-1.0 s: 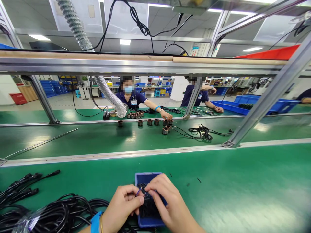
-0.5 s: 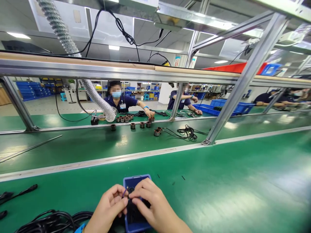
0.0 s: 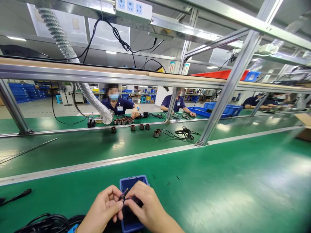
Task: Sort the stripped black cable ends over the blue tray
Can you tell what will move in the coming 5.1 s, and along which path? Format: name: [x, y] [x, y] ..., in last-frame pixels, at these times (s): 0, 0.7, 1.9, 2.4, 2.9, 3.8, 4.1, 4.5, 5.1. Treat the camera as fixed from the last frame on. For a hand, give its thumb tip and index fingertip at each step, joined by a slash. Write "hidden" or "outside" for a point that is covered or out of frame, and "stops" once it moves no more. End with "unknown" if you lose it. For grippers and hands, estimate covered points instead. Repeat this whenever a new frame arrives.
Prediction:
bundle of black power cables: [51, 225] [48, 226] outside outside outside [47, 230] [46, 232] outside outside
left hand: [126, 200]/[122, 201] [126, 198]/[121, 202] [127, 194]/[125, 199] [128, 198]/[125, 203] [128, 198]/[124, 203] [126, 198]/[124, 203] [127, 201]/[124, 205] stops
right hand: [126, 201]/[125, 203] [129, 224]/[126, 227] [134, 189]/[129, 193] [132, 194]/[127, 197] [133, 191]/[128, 194] [134, 191]/[130, 194] [138, 193]/[131, 194] [132, 192]/[129, 190] [131, 195]/[128, 196]

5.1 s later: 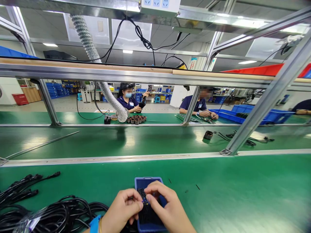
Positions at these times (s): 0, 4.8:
bundle of black power cables: [63, 214] [183, 144]

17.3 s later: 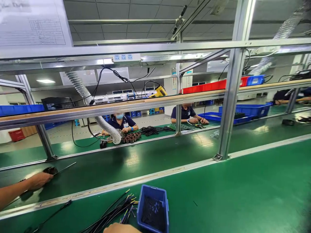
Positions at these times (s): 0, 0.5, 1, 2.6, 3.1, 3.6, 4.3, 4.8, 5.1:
blue plastic tray: [153, 209] [153, 209] [153, 209] [153, 209] [154, 216] [155, 226] [154, 223] [146, 226] [136, 221]
bundle of black power cables: hidden hidden outside outside outside outside [67, 220] stops

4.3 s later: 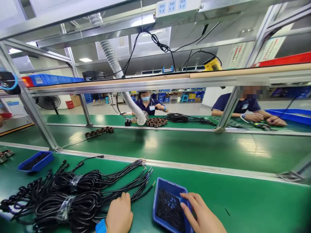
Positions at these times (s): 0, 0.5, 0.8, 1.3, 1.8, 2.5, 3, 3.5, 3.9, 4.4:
blue plastic tray: [171, 206] [162, 205] [152, 196] stops
bundle of black power cables: [73, 207] [95, 196] [121, 192] [124, 187] [120, 189] [113, 191] stops
left hand: [126, 206]/[130, 199] [154, 201]/[156, 202] [148, 186]/[152, 186] [159, 193]/[160, 190] unknown
right hand: [183, 201]/[179, 195] [173, 199]/[167, 191] [160, 198]/[158, 193] [151, 195]/[153, 198] [157, 193]/[153, 197] [161, 190]/[157, 194] [158, 191]/[155, 198] [158, 193]/[152, 192] [161, 189]/[158, 189] [158, 193]/[155, 199]

